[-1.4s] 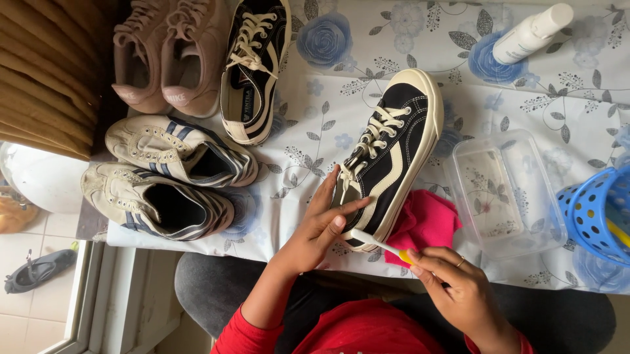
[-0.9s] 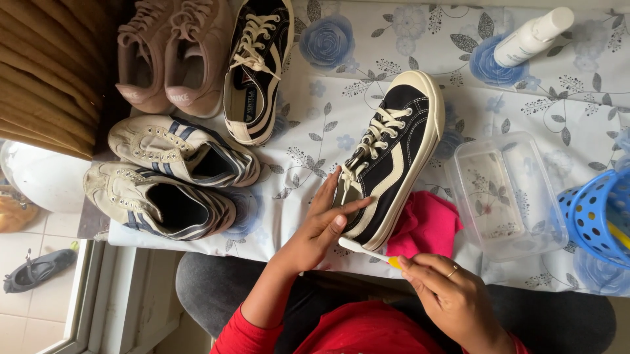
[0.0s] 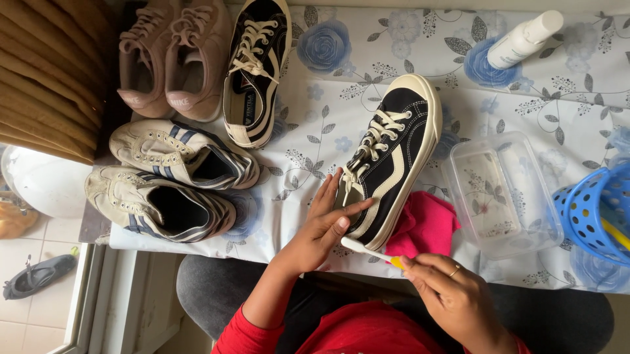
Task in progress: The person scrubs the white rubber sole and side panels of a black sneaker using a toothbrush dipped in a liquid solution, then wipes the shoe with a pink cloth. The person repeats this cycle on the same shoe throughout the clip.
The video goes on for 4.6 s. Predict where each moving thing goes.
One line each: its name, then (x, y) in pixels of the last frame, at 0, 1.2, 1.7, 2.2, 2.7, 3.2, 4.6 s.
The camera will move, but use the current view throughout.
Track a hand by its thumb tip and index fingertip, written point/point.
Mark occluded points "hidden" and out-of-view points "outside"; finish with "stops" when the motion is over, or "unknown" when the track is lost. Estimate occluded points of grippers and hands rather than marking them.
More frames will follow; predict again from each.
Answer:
white and yellow toothbrush: (390, 260) (413, 234) (418, 218) (413, 214) (423, 205) (423, 210) (386, 252)
right hand: (410, 273)/(405, 261) (428, 259)/(426, 237) (438, 244)/(432, 226) (443, 242)/(431, 222) (450, 234)/(440, 216) (447, 237)/(441, 219) (412, 263)/(403, 251)

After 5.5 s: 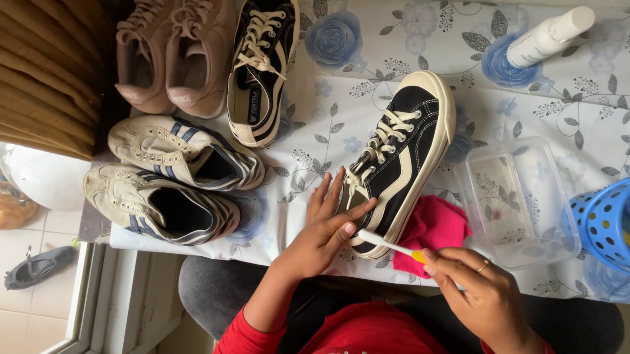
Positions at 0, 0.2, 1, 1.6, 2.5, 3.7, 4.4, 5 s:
white and yellow toothbrush: (408, 252) (404, 257) (417, 233) (416, 233) (495, 217) (529, 214) stops
pink cloth: (434, 228) (434, 228) (434, 228) (434, 228) (434, 228) (441, 227) (450, 216) (443, 209)
black sneaker with cream stripe: (399, 164) (397, 164) (399, 164) (403, 164) (411, 167) (412, 168) (407, 165) (402, 164)
left hand: (352, 226)/(372, 203) (349, 226)/(367, 201) (354, 227)/(364, 192) (355, 228)/(365, 192) (366, 232)/(379, 198) (368, 232)/(379, 196) (360, 230)/(367, 192) (355, 228)/(364, 191)
right hand: (431, 268)/(424, 255) (428, 276)/(421, 260) (435, 256)/(433, 242) (436, 258)/(430, 238) (515, 249)/(508, 224) (451, 204)/(455, 201) (387, 224)/(386, 216) (391, 211)/(392, 209)

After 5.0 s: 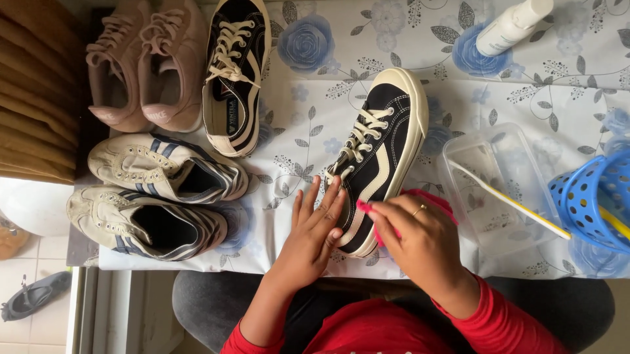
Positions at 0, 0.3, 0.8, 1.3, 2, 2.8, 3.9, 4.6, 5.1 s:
pink cloth: (421, 205) (425, 211) (424, 214) (419, 219) (420, 220) (419, 221) (421, 216) (419, 220) (419, 224)
left hand: (339, 230)/(345, 193) (339, 229)/(347, 193) (325, 240)/(353, 201) (320, 255)/(349, 199) (328, 258)/(358, 207) (334, 251)/(358, 209) (346, 239)/(354, 201) (322, 255)/(353, 202) (326, 255)/(362, 214)
right hand: (372, 210)/(373, 208) (361, 224)/(356, 216) (355, 227)/(350, 221) (347, 237)/(344, 233) (348, 240)/(346, 230) (345, 251)/(345, 247) (358, 232)/(356, 223) (344, 242)/(343, 235) (337, 251)/(330, 250)

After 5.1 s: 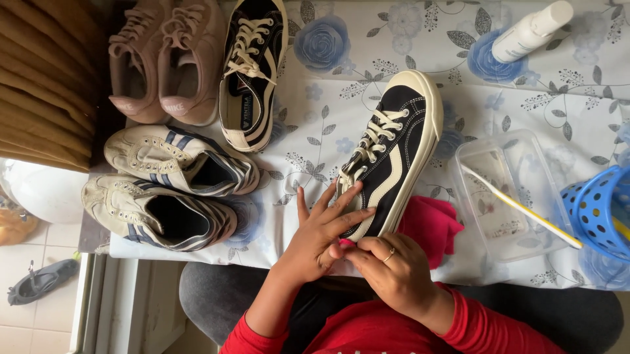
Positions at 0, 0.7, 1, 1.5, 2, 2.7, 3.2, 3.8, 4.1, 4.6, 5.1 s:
white and yellow toothbrush: (521, 207) (521, 207) (521, 207) (521, 207) (501, 201) (476, 207) (484, 214) (492, 213) (496, 209) (486, 212) (482, 215)
black sneaker with cream stripe: (392, 160) (390, 163) (394, 166) (398, 167) (400, 167) (401, 167) (402, 168) (405, 169) (402, 168) stops
left hand: (338, 251)/(372, 212) (356, 238)/(371, 209) (364, 238)/(376, 211) (371, 237)/(381, 214) (372, 236)/(382, 215) (372, 237)/(382, 215) (374, 237)/(385, 216) (378, 237)/(388, 215) (372, 235)/(382, 215) stops
right hand: (347, 248)/(340, 246) (367, 253)/(363, 255) (416, 243)/(406, 239) (500, 220)/(497, 200) (515, 218)/(499, 195) (492, 240)/(475, 210) (497, 247)/(482, 215) (501, 246)/(490, 211) (508, 244)/(494, 208) (499, 246)/(488, 212) (486, 245)/(479, 214)

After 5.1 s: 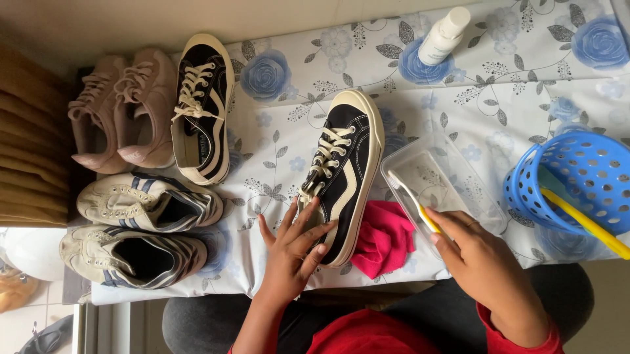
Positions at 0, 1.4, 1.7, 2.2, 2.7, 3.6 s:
white and yellow toothbrush: (423, 210) (370, 277) (377, 256) (370, 256) (355, 273) (359, 267)
black sneaker with cream stripe: (342, 178) (338, 175) (337, 176) (332, 176) (329, 173) (325, 175)
left hand: (323, 245)/(333, 224) (313, 240)/(325, 219) (310, 240)/(324, 219) (307, 239)/(319, 219) (304, 238)/(320, 221) (305, 239)/(325, 224)
right hand: (436, 238)/(428, 209) (388, 294)/(380, 277) (396, 274)/(388, 263) (391, 272)/(380, 260) (378, 287)/(366, 276) (382, 276)/(370, 270)

